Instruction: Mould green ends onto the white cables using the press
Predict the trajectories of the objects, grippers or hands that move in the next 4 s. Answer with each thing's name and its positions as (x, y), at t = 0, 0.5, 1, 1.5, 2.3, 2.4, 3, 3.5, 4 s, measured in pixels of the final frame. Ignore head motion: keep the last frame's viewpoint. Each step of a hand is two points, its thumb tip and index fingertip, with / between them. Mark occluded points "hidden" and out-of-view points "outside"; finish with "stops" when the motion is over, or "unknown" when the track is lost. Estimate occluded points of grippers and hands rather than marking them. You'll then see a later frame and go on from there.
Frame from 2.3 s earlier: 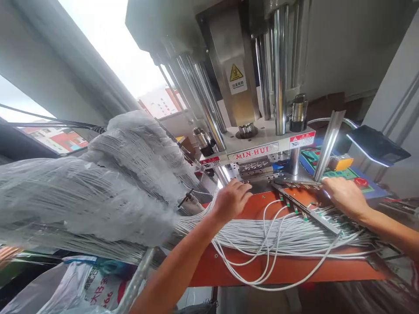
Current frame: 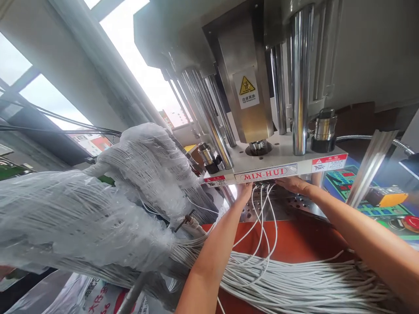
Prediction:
metal cable-holder bar: (263, 183) (266, 183) (260, 185) (264, 185) (270, 183) (272, 182) (280, 183) (278, 181) (268, 183)
bunch of white cables with green tips: (262, 205) (264, 206) (263, 208) (264, 208) (266, 207) (266, 207) (269, 215) (269, 214) (262, 200)
left hand: (254, 180)/(252, 177) (253, 184)/(254, 179) (248, 194)/(255, 191) (262, 196)/(262, 188) (262, 194)/(270, 189) (264, 193)/(271, 188) (272, 190)/(275, 190) (274, 197)/(276, 191) (272, 231)/(277, 221)

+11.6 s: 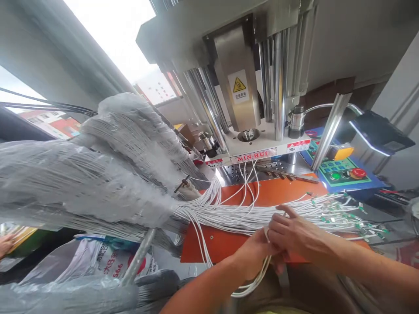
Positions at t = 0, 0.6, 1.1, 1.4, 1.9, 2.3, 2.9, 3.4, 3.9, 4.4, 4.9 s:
metal cable-holder bar: (291, 177) (291, 177) (282, 177) (282, 192) stops
bunch of white cables with green tips: (267, 244) (264, 213) (261, 202) (265, 209) (268, 210) (268, 210) (262, 204) (260, 205) (261, 206) (264, 207) (264, 208)
left hand: (286, 246)/(288, 244) (278, 197)/(278, 206) (275, 195)/(275, 198) (278, 204)/(282, 203) (275, 206)/(280, 204) (275, 205)/(280, 203) (271, 189)/(274, 189) (268, 188)/(266, 189) (268, 194)/(266, 192) (277, 197)/(276, 198) (276, 197)/(275, 198)
right hand: (282, 243)/(273, 239) (285, 189)/(275, 175) (296, 184)/(289, 181) (287, 201)/(282, 198) (288, 201)/(283, 197) (289, 200)/(283, 197) (282, 201)/(286, 200) (281, 202)/(283, 197) stops

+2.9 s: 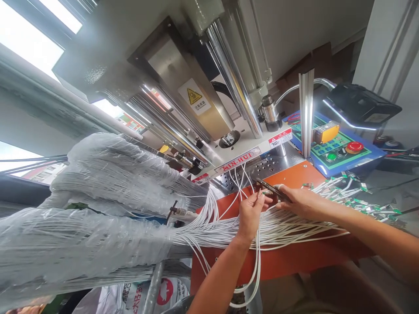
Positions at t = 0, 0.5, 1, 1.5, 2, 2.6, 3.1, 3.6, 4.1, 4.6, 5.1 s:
bunch of white cables with green tips: (258, 214) (256, 215) (258, 215) (261, 217) (261, 218) (255, 213) (254, 210) (255, 211) (255, 211) (254, 209) (253, 206)
left hand: (264, 195)/(268, 192) (261, 194)/(260, 194) (263, 199)/(261, 197) (272, 201)/(272, 202) (272, 201)/(272, 201) (257, 192)/(263, 193) (263, 193)/(259, 192) (266, 193)/(265, 193) (267, 194)/(267, 195) (259, 187)/(260, 188) (255, 186)/(255, 185)

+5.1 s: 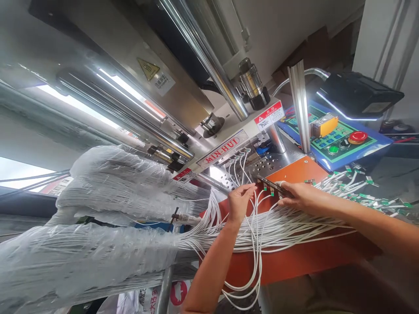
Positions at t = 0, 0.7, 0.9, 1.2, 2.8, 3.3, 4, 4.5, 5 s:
metal cable-holder bar: hidden hidden hidden hidden (234, 156) (241, 157) (251, 160) (279, 167) (268, 169)
metal cable-holder bar: (280, 189) (278, 187) (278, 191) (294, 200) stops
bunch of white cables with green tips: (238, 170) (238, 170) (238, 170) (238, 170) (236, 170) (238, 169) (200, 200) hidden hidden
bunch of white cables with green tips: (255, 207) (254, 207) (258, 211) (259, 214) (264, 208) (264, 208) (264, 208) (264, 208) (263, 213)
left hand: (254, 187)/(255, 185) (261, 186)/(262, 188) (266, 190)/(264, 191) (264, 187)/(261, 187) (242, 173)/(243, 175) (239, 167)/(244, 171) (200, 192)/(200, 195) (215, 198)/(215, 192) (269, 196)/(273, 185)
right hand: (279, 201)/(283, 196) (283, 202)/(282, 195) (290, 203)/(285, 192) (269, 184)/(274, 175) (251, 155)/(249, 153) unknown

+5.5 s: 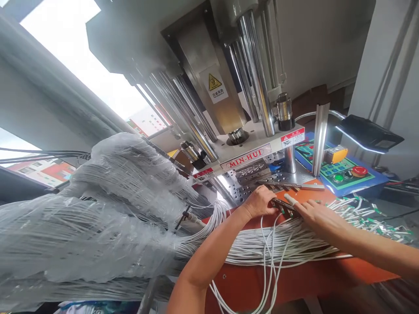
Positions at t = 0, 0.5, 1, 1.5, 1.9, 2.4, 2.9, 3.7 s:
metal cable-holder bar: (288, 207) (254, 172) (249, 169) (252, 168) (254, 166) (261, 166) (259, 166) (250, 170)
bunch of white cables with green tips: (274, 227) (257, 194) (250, 187) (252, 186) (253, 185) (254, 195) (253, 193) (252, 189)
left hand: (279, 210)/(279, 204) (248, 180)/(247, 174) (239, 171)/(237, 167) (240, 173)/(242, 166) (248, 177)/(250, 171) (258, 179)/(260, 169) (254, 180)/(256, 171) (242, 180)/(241, 171)
right hand: (308, 217)/(288, 199) (267, 174)/(260, 172) (255, 167)/(250, 163) (269, 164)/(261, 163) (272, 170)/(258, 167) (274, 169)/(259, 162) (272, 169)/(257, 163) (262, 170)/(247, 167)

